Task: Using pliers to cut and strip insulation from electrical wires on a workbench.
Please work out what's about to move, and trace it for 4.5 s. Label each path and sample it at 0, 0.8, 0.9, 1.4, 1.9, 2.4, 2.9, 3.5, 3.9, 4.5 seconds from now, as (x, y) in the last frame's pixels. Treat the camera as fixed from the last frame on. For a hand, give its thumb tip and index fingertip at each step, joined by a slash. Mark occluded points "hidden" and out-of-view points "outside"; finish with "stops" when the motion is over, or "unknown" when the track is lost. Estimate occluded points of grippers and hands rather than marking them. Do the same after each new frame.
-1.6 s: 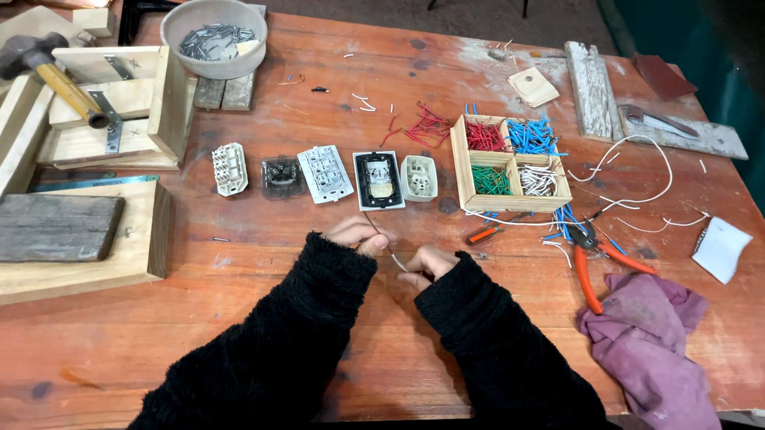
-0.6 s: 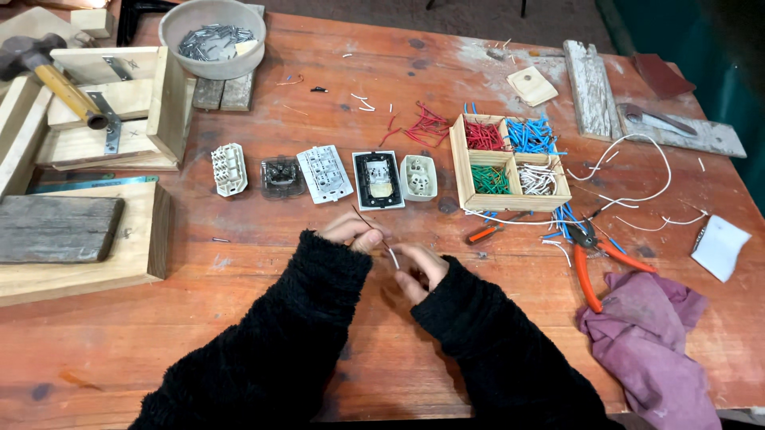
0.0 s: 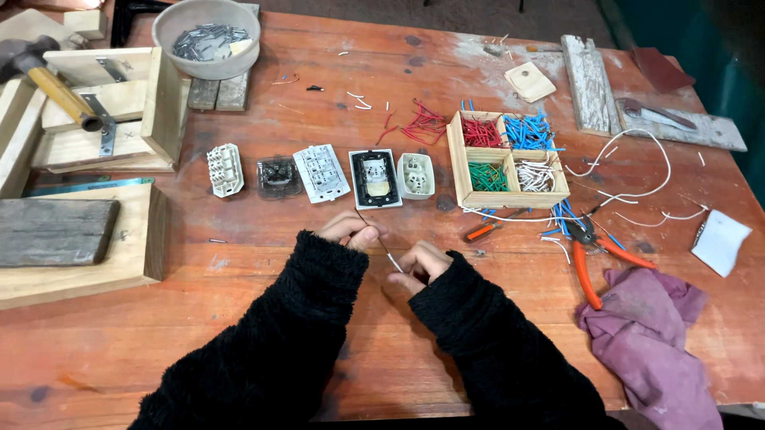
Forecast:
left hand: (378, 229)/(384, 230) (392, 236)/(394, 235) (394, 238)/(396, 236) (395, 242)/(401, 243) (393, 242)/(400, 236) (397, 245)/(395, 241) (401, 248)/(397, 243) (397, 246)/(392, 242) (392, 241)/(388, 240) (386, 235)/(384, 233)
right hand: (384, 277)/(402, 273) (390, 267)/(397, 270) (390, 268)/(399, 272) (393, 264)/(399, 270) (395, 265)/(400, 268) (394, 271)/(406, 269) (389, 274)/(405, 272) (385, 274)/(397, 270) (387, 270)/(395, 270) (392, 279)/(402, 271)

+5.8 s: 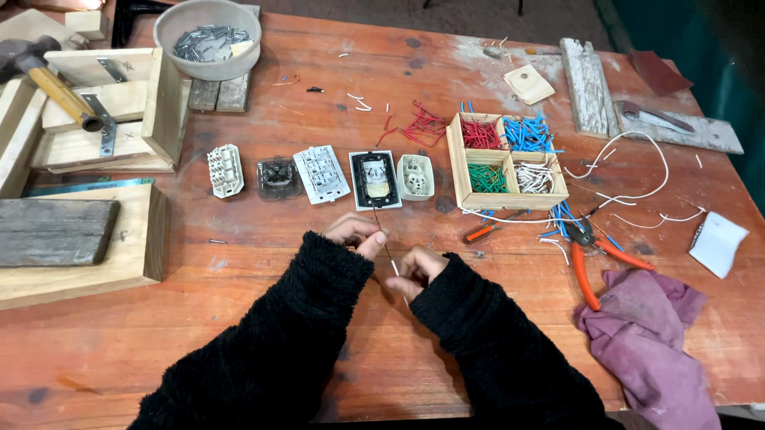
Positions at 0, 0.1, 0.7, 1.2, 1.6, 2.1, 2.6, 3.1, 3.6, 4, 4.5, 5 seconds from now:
short partly stripped white copper wire: (392, 262) (390, 259) (390, 264) (391, 261) (388, 262) (393, 262) (393, 261) (388, 263) (392, 261) (388, 261) (409, 278) (412, 271)
left hand: (383, 233)/(380, 231) (382, 232)/(380, 230) (382, 231)/(379, 231) (379, 230)/(375, 227) (380, 230)/(378, 228) (380, 230)/(376, 228) (380, 229)/(377, 227) (380, 228)/(376, 227) (379, 229)/(373, 226) (378, 228)/(373, 224) (402, 250)/(401, 250) (392, 243)/(384, 251)
right hand: (386, 278)/(399, 273) (386, 273)/(396, 269) (382, 280)/(395, 276) (384, 283)/(397, 279) (386, 279)/(392, 278) (383, 278)/(401, 276) (385, 276)/(401, 272) (390, 268)/(398, 268) (389, 274)/(398, 269) (389, 272)/(397, 272) (403, 264)/(391, 266) (403, 264)/(407, 275)

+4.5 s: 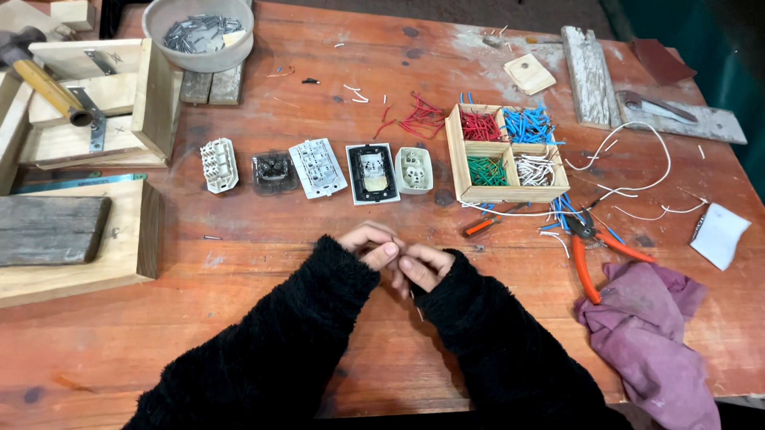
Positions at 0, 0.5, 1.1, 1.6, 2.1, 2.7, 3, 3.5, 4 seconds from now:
short partly stripped white copper wire: (406, 275) (409, 268) (419, 304) (411, 266) (409, 262) (408, 267) (403, 273) (404, 261) (416, 243)
left hand: (399, 247)/(398, 247) (389, 240)/(381, 247) (397, 251)/(401, 251) (391, 238)/(376, 240) (395, 249)/(399, 239) (390, 238)/(378, 245) (390, 251)/(374, 259) (407, 272)/(399, 243) (398, 254)/(398, 250)
right hand: (401, 261)/(389, 263) (401, 261)/(405, 272) (402, 272)/(403, 287) (405, 261)/(410, 275) (411, 263)/(412, 273) (406, 259)/(411, 273) (398, 268)/(405, 285) (425, 240)/(422, 238) (452, 226)/(445, 221)

